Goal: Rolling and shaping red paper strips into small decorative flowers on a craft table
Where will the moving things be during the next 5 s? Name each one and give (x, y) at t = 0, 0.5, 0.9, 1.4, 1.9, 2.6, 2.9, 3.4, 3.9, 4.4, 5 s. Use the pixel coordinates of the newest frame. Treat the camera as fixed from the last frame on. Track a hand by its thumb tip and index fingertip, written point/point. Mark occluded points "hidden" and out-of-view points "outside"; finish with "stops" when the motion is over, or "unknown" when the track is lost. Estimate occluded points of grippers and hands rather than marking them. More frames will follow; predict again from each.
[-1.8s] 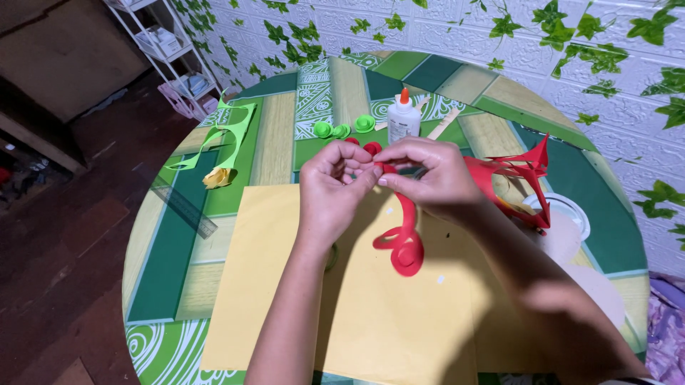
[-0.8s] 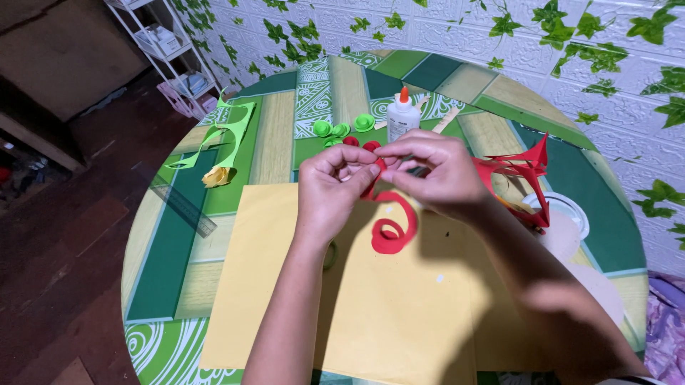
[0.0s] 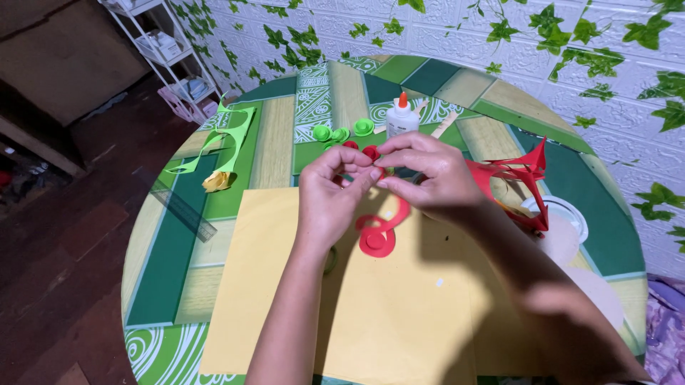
red paper spiral strip: (383, 217) (406, 205) (386, 219) (394, 219) (385, 201) (401, 197) (383, 223) (383, 209) (406, 202) (395, 212) (402, 209)
right hand: (379, 180)/(378, 166) (394, 163)/(385, 150) (384, 171)/(383, 159) (384, 179)/(383, 158) (378, 178)/(380, 163) (389, 166)/(387, 152) (385, 170)/(387, 156) (383, 177)/(387, 161) (397, 153)/(391, 140) (404, 154)/(391, 147) (387, 180)/(385, 162)

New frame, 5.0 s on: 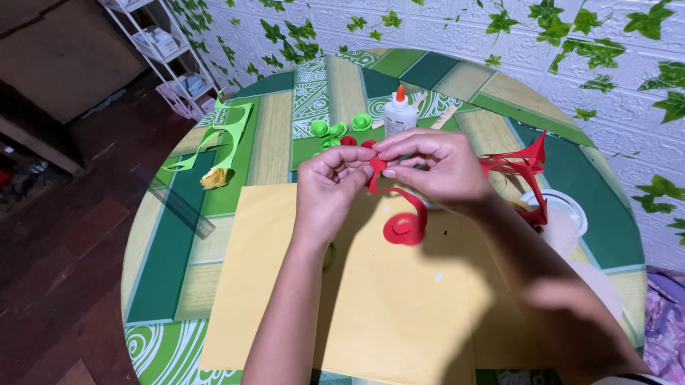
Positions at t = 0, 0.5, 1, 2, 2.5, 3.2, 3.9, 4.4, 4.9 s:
red paper spiral strip: (399, 204) (384, 202) (385, 200) (403, 192) (404, 193) (404, 196) (389, 209) (385, 200) (383, 206)
right hand: (384, 175)/(382, 157) (377, 174)/(381, 156) (380, 173)/(376, 160) (392, 151)/(393, 147) (397, 151)/(402, 151) (386, 165)/(381, 161) (386, 166)/(386, 152) (385, 174)/(379, 144) (379, 178)/(375, 153)

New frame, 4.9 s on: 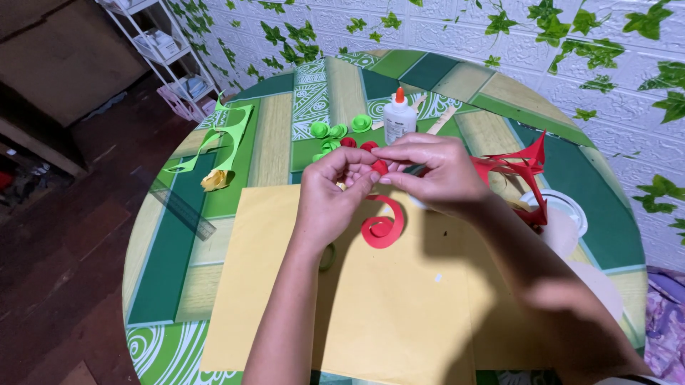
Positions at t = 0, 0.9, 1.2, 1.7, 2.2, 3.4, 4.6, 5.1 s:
red paper spiral strip: (383, 206) (380, 203) (380, 202) (385, 192) (396, 190) (378, 209) (391, 188) (381, 193)
left hand: (382, 175)/(380, 160) (377, 170)/(381, 157) (375, 170)/(375, 157) (374, 167)/(372, 158) (379, 170)/(370, 155) (379, 169)/(370, 152) (378, 168)/(368, 156) (379, 170)/(364, 156)

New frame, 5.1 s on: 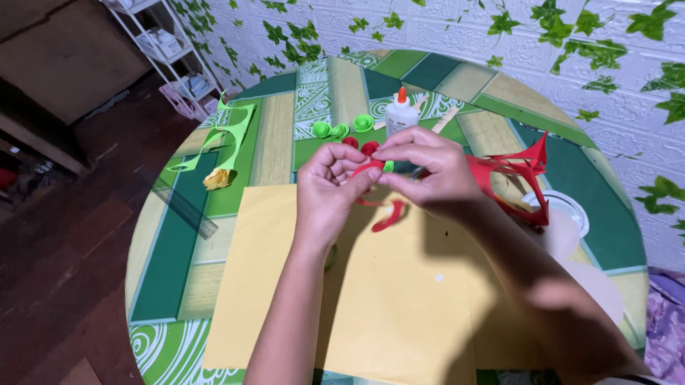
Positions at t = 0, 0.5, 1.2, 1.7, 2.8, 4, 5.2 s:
red paper spiral strip: (382, 194) (371, 189) (372, 192) (376, 188) (383, 192) (375, 187) (393, 177)
left hand: (380, 171)/(365, 157) (378, 168)/(353, 148) (374, 170)/(371, 151) (374, 163)/(368, 151) (381, 173)/(373, 160) stops
right hand: (376, 177)/(376, 158) (374, 170)/(372, 158) (375, 178)/(371, 159) (382, 171)/(383, 152) (376, 179)/(374, 161) (377, 173)/(375, 163) (391, 167)/(393, 154)

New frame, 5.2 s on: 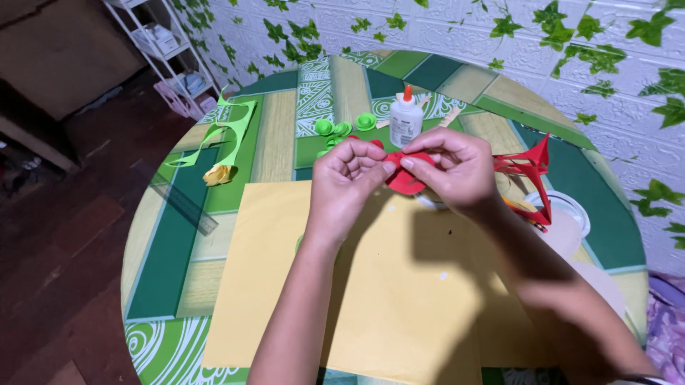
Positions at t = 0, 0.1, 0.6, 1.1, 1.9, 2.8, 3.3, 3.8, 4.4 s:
right hand: (403, 162)/(405, 149) (401, 162)/(406, 150) (412, 157)/(410, 145) (404, 167)/(402, 152) (395, 178)/(398, 159) (391, 180)/(390, 158) (400, 170)/(399, 156) (402, 171)/(404, 154) (399, 163)/(377, 167)

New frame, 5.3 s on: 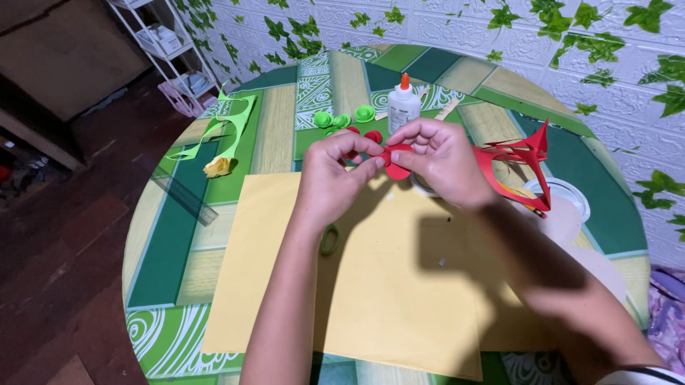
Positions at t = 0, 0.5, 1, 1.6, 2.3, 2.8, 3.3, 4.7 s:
red paper spiral strip: (396, 161) (394, 158) (387, 161) (380, 171) (393, 164) (383, 163) (391, 160) (385, 162)
left hand: (382, 163)/(381, 152) (388, 165)/(383, 149) (384, 153)/(385, 143) (380, 148)/(374, 138) (385, 165)/(376, 139) (372, 155)/(364, 139) (379, 152)/(379, 148) (382, 156)/(379, 157)

